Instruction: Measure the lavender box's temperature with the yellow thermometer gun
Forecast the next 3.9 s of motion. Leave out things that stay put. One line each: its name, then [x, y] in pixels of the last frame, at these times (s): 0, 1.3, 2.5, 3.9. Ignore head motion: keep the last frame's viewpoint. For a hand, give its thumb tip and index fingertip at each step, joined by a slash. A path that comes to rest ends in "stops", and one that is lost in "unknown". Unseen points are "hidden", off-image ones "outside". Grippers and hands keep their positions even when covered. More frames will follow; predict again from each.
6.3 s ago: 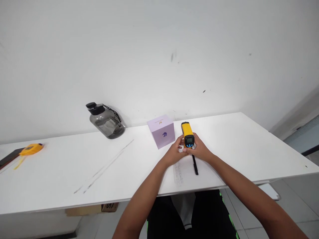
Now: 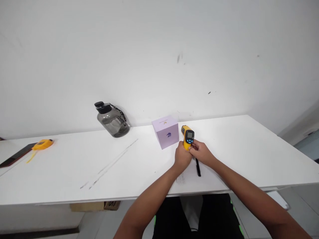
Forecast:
yellow thermometer gun: [188, 137] [186, 142] [183, 138] [180, 136]
left hand: [191, 150]/[188, 147] [194, 151]/[192, 145] [180, 136]/[189, 140] [183, 143]/[187, 144]
right hand: [189, 150]/[185, 145] [190, 148]/[184, 140] [187, 154]/[187, 133] [190, 157]/[189, 139]

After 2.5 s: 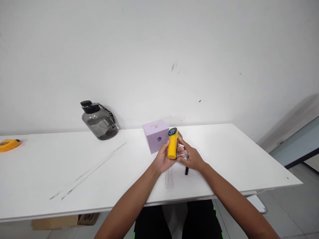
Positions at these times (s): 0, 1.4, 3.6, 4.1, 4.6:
yellow thermometer gun: [173, 142] [171, 140] hidden [207, 134] [206, 134]
lavender box: [157, 135] [157, 135] [157, 135] [154, 134] [147, 116]
left hand: [170, 140]/[179, 144] [173, 147]/[177, 148] [168, 142]/[154, 134] [157, 139]/[140, 129] [150, 127]/[136, 119]

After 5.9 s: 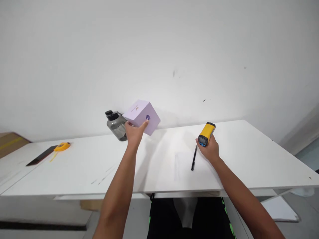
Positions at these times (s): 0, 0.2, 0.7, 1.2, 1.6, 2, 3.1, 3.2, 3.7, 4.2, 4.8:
lavender box: [144, 124] [143, 124] [153, 138] [165, 150] [161, 146] [137, 131] [151, 132] [166, 143] [144, 133] [171, 151] [165, 147]

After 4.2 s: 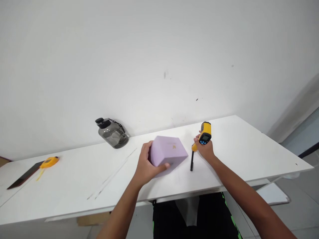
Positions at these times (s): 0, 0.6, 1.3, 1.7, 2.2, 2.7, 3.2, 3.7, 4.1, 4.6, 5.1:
yellow thermometer gun: [204, 134] [205, 134] [205, 134] [204, 134] [204, 135] [205, 134] [204, 134] [197, 134] [188, 144] [183, 154] [186, 155]
lavender box: [168, 153] [162, 149] [155, 146] [160, 147] [150, 151] [149, 152] [156, 148] [154, 142] [162, 142] [161, 141] [164, 143]
right hand: [194, 138]/[196, 138] [195, 138]/[197, 138] [195, 138]/[197, 137] [194, 139]/[196, 138] [194, 139]/[196, 138] [194, 138]/[196, 137] [194, 138]/[197, 137] [190, 140]/[196, 138] [184, 154]/[190, 147] [179, 161]/[182, 151] [181, 155]/[184, 133]

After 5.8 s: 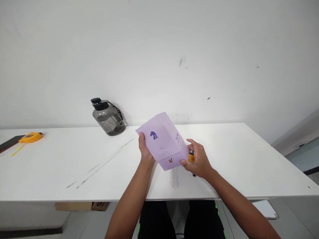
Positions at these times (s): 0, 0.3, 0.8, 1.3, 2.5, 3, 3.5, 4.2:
lavender box: [162, 141] [161, 141] [160, 142] [158, 143] [145, 155] [147, 154] [148, 155] [150, 156]
left hand: [141, 132]/[152, 127] [138, 130]/[150, 127] [133, 131]/[144, 125] [129, 132]/[141, 125] [128, 159]/[129, 136] [114, 153]/[136, 142] [107, 150]/[131, 137] [126, 150]/[139, 143]
right hand: [179, 161]/[185, 140] [180, 162]/[184, 142] [180, 164]/[186, 139] [181, 166]/[186, 141] [163, 174]/[173, 135] [173, 142]/[163, 133] [170, 142]/[157, 133] [169, 142]/[156, 138]

